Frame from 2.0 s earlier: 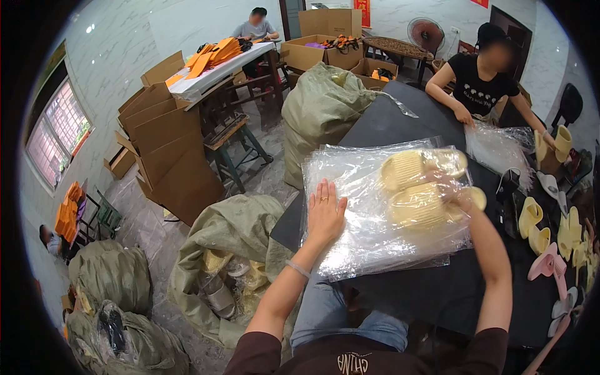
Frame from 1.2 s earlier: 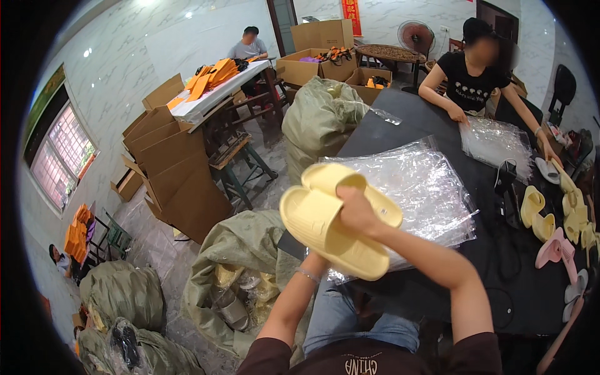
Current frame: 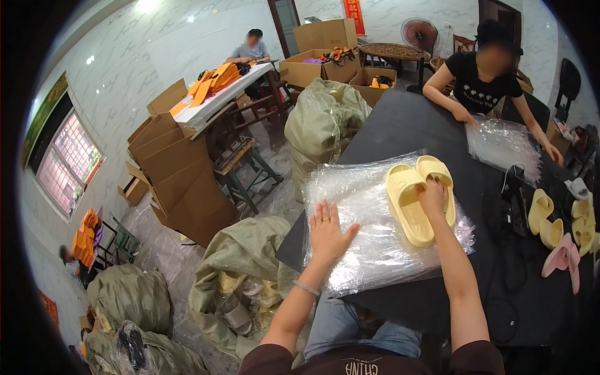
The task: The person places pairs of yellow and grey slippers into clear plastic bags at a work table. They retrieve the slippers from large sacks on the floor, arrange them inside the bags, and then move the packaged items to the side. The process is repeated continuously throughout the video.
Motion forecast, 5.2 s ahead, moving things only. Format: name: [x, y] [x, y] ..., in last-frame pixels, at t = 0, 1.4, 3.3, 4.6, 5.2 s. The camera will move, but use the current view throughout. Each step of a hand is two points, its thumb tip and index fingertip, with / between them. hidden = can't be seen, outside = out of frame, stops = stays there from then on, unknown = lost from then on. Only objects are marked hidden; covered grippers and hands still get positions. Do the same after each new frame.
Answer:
left hand: [357, 226]/[331, 204] [333, 187]/[324, 177] [359, 204]/[343, 184] [360, 205]/[341, 187] unknown

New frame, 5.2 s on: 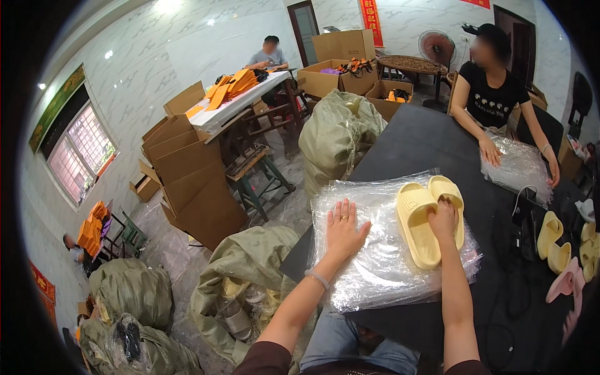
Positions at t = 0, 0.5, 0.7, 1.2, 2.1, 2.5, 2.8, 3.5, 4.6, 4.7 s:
pair of yellow slippers: [430, 219] [429, 220] [429, 220] [429, 219] [430, 219] [430, 220] [435, 197] [404, 229] [422, 223] [422, 223]
right hand: [431, 210]/[440, 198] [430, 210]/[440, 197] [430, 210]/[439, 197] [430, 210]/[439, 198] [431, 210]/[439, 198] [432, 209]/[440, 198] [441, 197]/[444, 185] [403, 224]/[404, 213] [421, 214]/[427, 202] [421, 214]/[428, 202]

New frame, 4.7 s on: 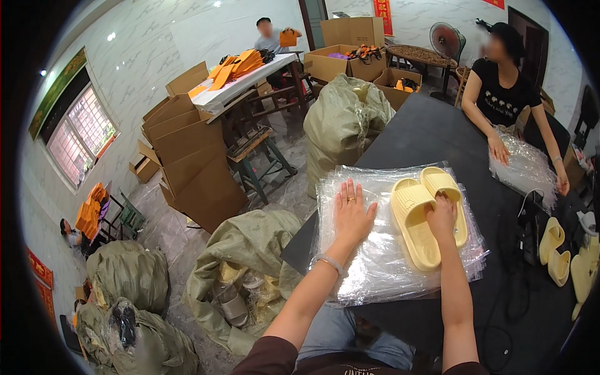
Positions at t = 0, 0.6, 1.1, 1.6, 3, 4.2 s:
pair of yellow slippers: [428, 216] [427, 214] [438, 212] [423, 194] [448, 218] [413, 241]
right hand: [428, 206]/[435, 195] [427, 206]/[434, 195] [442, 202]/[449, 191] [441, 206]/[439, 191] [449, 213]/[452, 201] [417, 239]/[412, 227]

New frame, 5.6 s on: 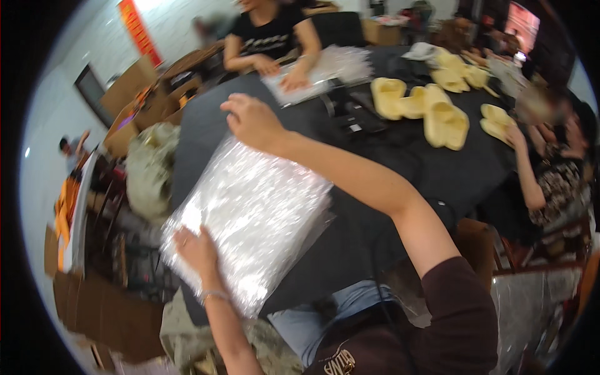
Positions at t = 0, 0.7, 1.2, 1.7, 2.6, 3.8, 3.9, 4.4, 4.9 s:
pair of yellow slippers: hidden hidden hidden hidden [248, 350] outside outside [160, 240] [228, 228]
clear plastic bag: hidden hidden hidden hidden [248, 351] outside outside [160, 226] [236, 227]
left hand: [202, 229]/[181, 227] [205, 225]/[183, 225] [202, 227]/[184, 225] [182, 337]/[176, 335] [265, 347]/[255, 349] outside outside [109, 305]/[111, 288] [170, 237]/[175, 240]
right hand: [232, 117]/[228, 108] [244, 168]/[243, 157] [209, 200]/[203, 189] [213, 226]/[207, 215] [212, 223]/[207, 215] [213, 227]/[207, 215] [211, 227]/[208, 214] [226, 137]/[205, 154] [239, 153]/[260, 155]

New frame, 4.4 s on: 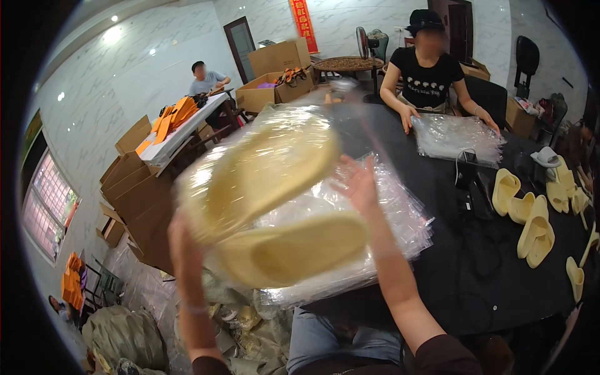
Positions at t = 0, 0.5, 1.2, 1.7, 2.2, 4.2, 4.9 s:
pair of yellow slippers: [272, 202] [326, 227] [333, 223] [338, 220] [330, 223] [371, 186] [329, 221]
clear plastic bag: [281, 192] [334, 230] [335, 226] [336, 225] [334, 228] [341, 233] [341, 233]
left hand: [185, 213]/[197, 204] [270, 202]/[272, 208] [273, 207]/[269, 205] [294, 247]/[281, 230] [305, 251]/[286, 231] [300, 257]/[282, 242] [284, 217]/[272, 205]
right hand: [370, 157]/[344, 159] [372, 176]/[385, 187] [387, 162]/[392, 159] [370, 213]/[359, 202] [339, 227]/[329, 209] [369, 168]/[377, 169] [320, 212]/[329, 207]

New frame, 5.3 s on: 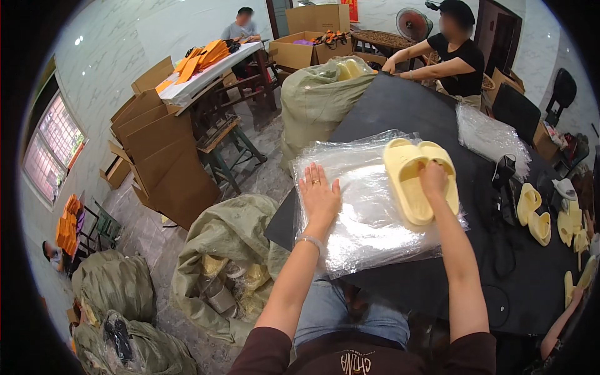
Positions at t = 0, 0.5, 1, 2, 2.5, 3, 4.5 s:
pair of yellow slippers: [421, 178] [478, 147] [558, 238] [540, 260] stops
left hand: [336, 181]/[318, 166] [332, 180]/[314, 166] [333, 178]/[318, 164] [337, 183]/[320, 168] [335, 184]/[318, 168] [335, 184]/[319, 167] [208, 262]/[215, 262]
right hand: [421, 167]/[428, 170] [476, 164]/[482, 150] [560, 226]/[567, 233] [384, 158]/[377, 152] [383, 158]/[376, 152] [353, 167]/[352, 157] [356, 176]/[353, 167]

